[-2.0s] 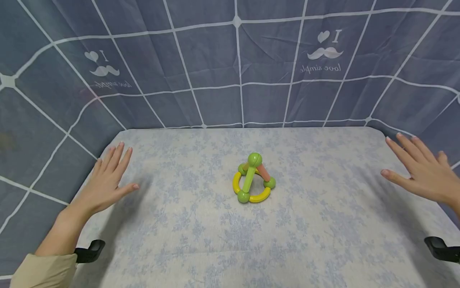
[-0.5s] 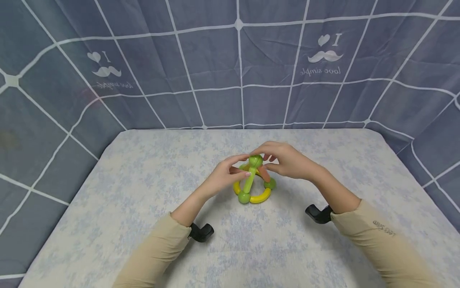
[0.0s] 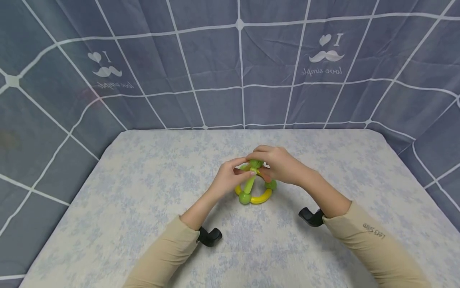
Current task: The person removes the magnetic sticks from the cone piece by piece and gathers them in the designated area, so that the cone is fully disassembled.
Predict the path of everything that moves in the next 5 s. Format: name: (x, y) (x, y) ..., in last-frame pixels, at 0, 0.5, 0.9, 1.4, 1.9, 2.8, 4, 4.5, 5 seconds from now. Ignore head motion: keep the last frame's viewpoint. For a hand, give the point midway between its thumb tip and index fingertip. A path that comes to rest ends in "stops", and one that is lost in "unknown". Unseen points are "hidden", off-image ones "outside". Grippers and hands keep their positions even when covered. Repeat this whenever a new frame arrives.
green magnetic ball: (256, 162) (256, 162) (258, 162) (263, 159) (268, 157) (295, 154) (305, 151) stops
right hand: (249, 166) (251, 166) (251, 166) (255, 163) (261, 160) (289, 155) (300, 150) (300, 151) (304, 149)

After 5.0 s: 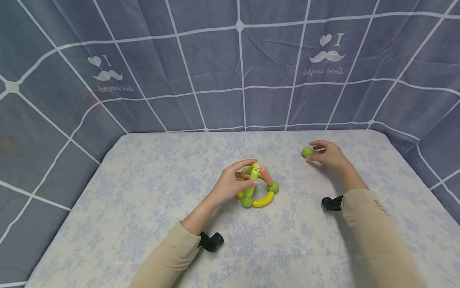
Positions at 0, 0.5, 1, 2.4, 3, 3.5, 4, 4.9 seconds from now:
salmon-pink magnetic stick: (266, 176) (266, 176) (266, 176) (269, 174) (272, 172) (272, 175) (274, 170) (295, 159)
left hand: (255, 171) (250, 171) (240, 169) (247, 171) stops
right hand: (306, 150) (316, 139) (294, 151) (265, 181) (268, 181) (270, 185) (268, 176) (290, 166)

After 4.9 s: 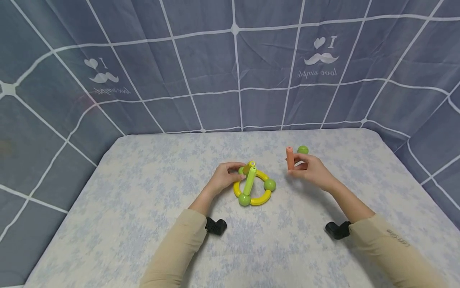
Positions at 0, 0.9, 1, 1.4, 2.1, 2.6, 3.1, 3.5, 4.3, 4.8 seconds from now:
salmon-pink magnetic stick: (290, 159) (315, 155) (316, 155) (318, 152) (313, 150) stops
left hand: (243, 171) (243, 172) (243, 172) (243, 172) (243, 171) (243, 171) (243, 172) (241, 171) (238, 187) (243, 194)
right hand: (286, 166) (311, 161) (313, 160) (316, 158) (314, 157) (313, 155) (313, 156) (319, 158) (291, 169) (250, 188)

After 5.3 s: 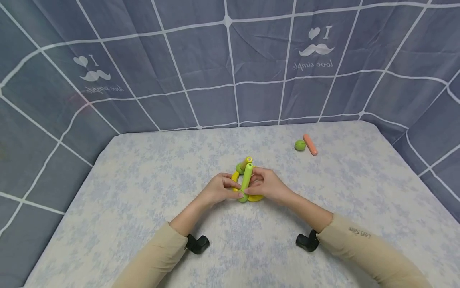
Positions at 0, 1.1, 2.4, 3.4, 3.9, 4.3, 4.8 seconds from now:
lime-green magnetic stick: (247, 178) (253, 173) (289, 158) (310, 152) (320, 146) (324, 141) (321, 141)
left hand: (240, 193) (240, 193) (239, 187) (234, 181) stops
right hand: (242, 184) (244, 179) (282, 164) (301, 158) (315, 150) (323, 147) (322, 145)

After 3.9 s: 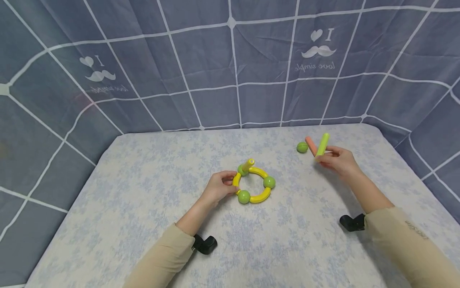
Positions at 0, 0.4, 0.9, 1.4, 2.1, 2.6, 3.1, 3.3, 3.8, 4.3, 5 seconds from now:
straight yellow magnetic stick: (248, 165) (248, 165) (248, 165) (248, 165) (248, 165) (248, 165) (248, 165) (248, 164) (247, 158) (246, 150) (244, 149)
left hand: (236, 182) (236, 182) (236, 181) (236, 182) (234, 178) (235, 172) (239, 169) stops
right hand: (317, 151) (326, 148) (324, 147) (324, 149) (324, 147) (286, 153) (249, 166) (244, 167) (242, 162) (242, 156) (241, 151)

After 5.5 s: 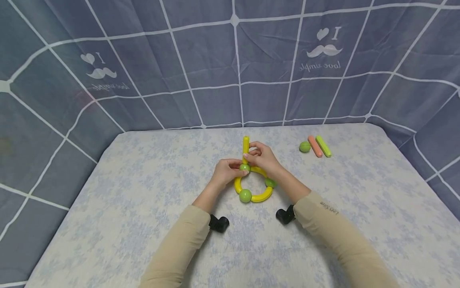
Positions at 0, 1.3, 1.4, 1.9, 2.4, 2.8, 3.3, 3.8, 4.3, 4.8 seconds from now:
straight yellow magnetic stick: (246, 149) (239, 153) (240, 153) (243, 154) (264, 149) (290, 147) (318, 146) (332, 150) (336, 148) (331, 147)
right hand: (242, 152) (236, 155) (237, 154) (240, 154) (261, 150) (289, 148) (317, 146) (329, 150) (335, 148) (333, 146)

